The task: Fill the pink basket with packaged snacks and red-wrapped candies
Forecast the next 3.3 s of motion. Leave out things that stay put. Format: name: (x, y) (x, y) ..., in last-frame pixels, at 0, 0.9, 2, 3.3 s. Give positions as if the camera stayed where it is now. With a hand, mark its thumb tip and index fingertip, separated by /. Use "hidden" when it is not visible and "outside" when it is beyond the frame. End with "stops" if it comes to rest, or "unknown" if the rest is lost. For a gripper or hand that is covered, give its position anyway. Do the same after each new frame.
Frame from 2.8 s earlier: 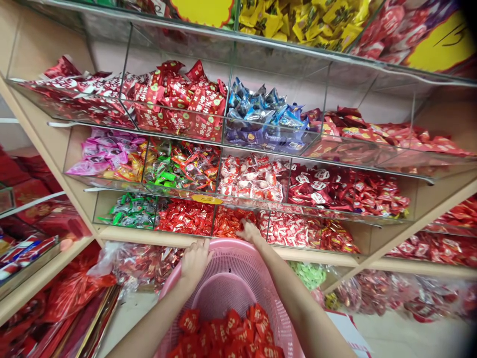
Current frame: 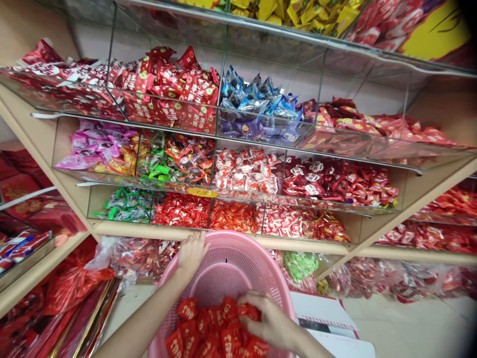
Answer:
handful of red-wrapped candies: (249, 314) (247, 325) (248, 327) (241, 322)
right hand: (244, 317)/(237, 313) (244, 341)/(234, 331) (252, 351)/(235, 335) (221, 311)/(218, 280)

